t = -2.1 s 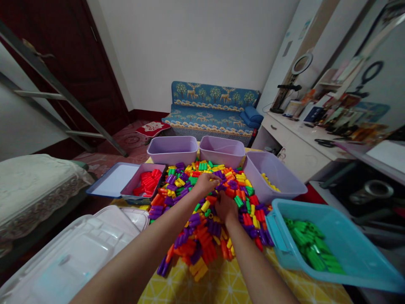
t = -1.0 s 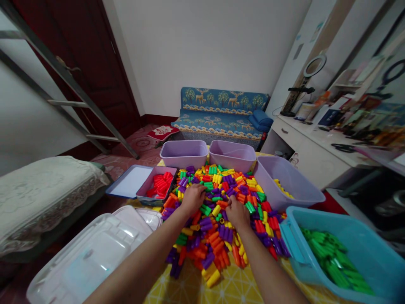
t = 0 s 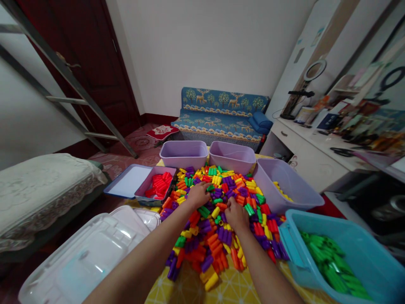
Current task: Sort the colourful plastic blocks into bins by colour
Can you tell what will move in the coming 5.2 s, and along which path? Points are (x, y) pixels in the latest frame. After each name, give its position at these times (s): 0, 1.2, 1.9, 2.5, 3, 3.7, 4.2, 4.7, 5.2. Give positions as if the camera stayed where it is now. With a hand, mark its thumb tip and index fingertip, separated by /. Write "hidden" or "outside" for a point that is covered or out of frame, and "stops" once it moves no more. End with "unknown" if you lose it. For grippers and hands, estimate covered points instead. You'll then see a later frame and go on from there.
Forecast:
left hand: (208, 193)/(212, 184) (212, 202)/(215, 188) (206, 188)/(206, 186) (196, 198)/(195, 193) (202, 199)/(204, 186) (194, 199)/(200, 198) (206, 206)/(205, 199) (205, 207)/(204, 200) (208, 204)/(205, 200)
right hand: (230, 208)/(228, 206) (229, 207)/(227, 206) (227, 205)/(227, 206) (228, 206)/(227, 205) (228, 206)/(228, 206) (228, 205)/(228, 204) (228, 207)/(227, 206) (220, 191)/(211, 183) (220, 187)/(220, 186)

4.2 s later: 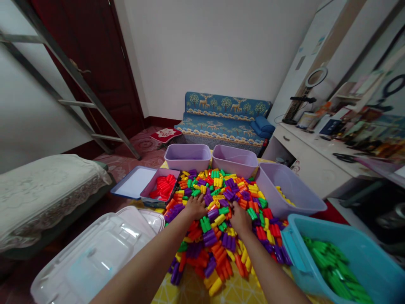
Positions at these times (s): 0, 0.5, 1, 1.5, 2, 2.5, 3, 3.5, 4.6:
green plastic block: hidden hidden (227, 193) (316, 221) hidden hidden hidden hidden hidden
right hand: (231, 211)/(230, 210) (223, 194)/(214, 187) (223, 191)/(223, 190) (316, 226)/(313, 223) (236, 199)/(243, 192) (229, 207)/(225, 198) (226, 209)/(228, 204) (226, 208)/(229, 204) (230, 199)/(231, 197)

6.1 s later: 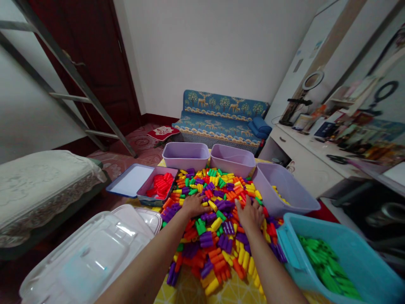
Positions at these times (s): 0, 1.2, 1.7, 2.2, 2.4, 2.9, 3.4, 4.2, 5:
left hand: (213, 209)/(207, 197) (210, 211)/(207, 197) (211, 209)/(206, 199) (211, 208)/(206, 198) (209, 209)/(206, 198) (205, 207)/(205, 199) stops
right hand: (239, 200)/(247, 196) (225, 201)/(231, 195) (240, 240)/(246, 223) (248, 256)/(265, 239) (245, 222)/(258, 211) (234, 195)/(239, 183) (239, 267)/(257, 248) (220, 192)/(225, 181) (241, 211)/(240, 205)

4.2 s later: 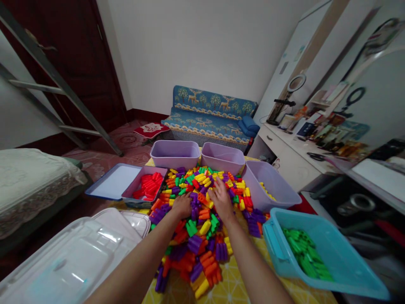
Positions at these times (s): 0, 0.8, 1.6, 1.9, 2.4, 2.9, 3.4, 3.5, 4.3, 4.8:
left hand: (194, 205)/(194, 199) (193, 208)/(196, 203) (204, 200)/(207, 190) (198, 196)/(206, 191) (201, 194)/(204, 192) (233, 195)/(237, 196) (222, 184)/(225, 181) (208, 186)/(211, 182) (187, 171)/(186, 166) (190, 184)/(189, 177)
right hand: (210, 191)/(216, 179) (231, 208)/(230, 202) stops

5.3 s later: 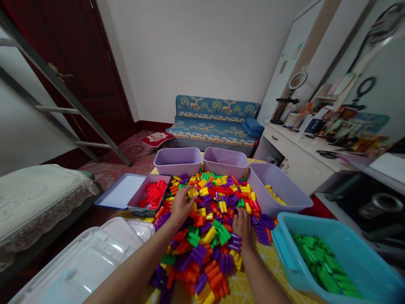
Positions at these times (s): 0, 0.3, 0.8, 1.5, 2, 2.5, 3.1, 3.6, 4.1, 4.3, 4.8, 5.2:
yellow plastic block: (192, 193) (217, 195) (276, 168) hidden hidden hidden hidden hidden hidden hidden hidden hidden
green plastic block: (221, 232) (221, 232) (221, 232) (221, 232) (221, 232) (221, 232) (221, 232) (221, 232) (221, 232) (221, 232) (227, 240) (276, 220)
left hand: (195, 196)/(194, 188) (220, 198)/(219, 193) (249, 160)/(237, 141) (187, 206)/(189, 198) (190, 209)/(190, 199) stops
right hand: (237, 215)/(235, 207) (237, 215)/(235, 208) (237, 216)/(235, 209) (237, 215)/(235, 208) (236, 215)/(235, 208) (236, 215)/(235, 207) (236, 216)/(234, 209) (238, 215)/(235, 212) (261, 200)/(254, 215) (247, 199)/(242, 211) (227, 245)/(226, 232) (275, 224)/(276, 222)

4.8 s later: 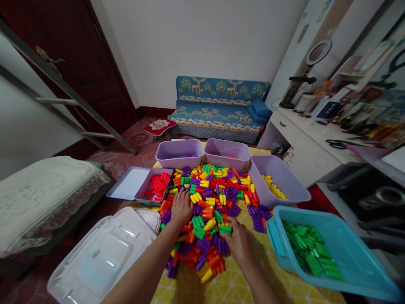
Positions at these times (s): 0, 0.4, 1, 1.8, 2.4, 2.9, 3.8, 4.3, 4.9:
green plastic block: (225, 228) (270, 216) hidden hidden hidden hidden hidden hidden hidden
green plastic block: hidden hidden hidden hidden hidden hidden (212, 205) (212, 206) (231, 200)
right hand: (225, 232)/(224, 222) (269, 219)/(271, 217) (269, 216)/(266, 209) (213, 208)/(211, 197) (201, 271)/(193, 249) (216, 217)/(214, 203) (215, 268)/(206, 258) (218, 211)/(211, 198) (234, 206)/(236, 203)

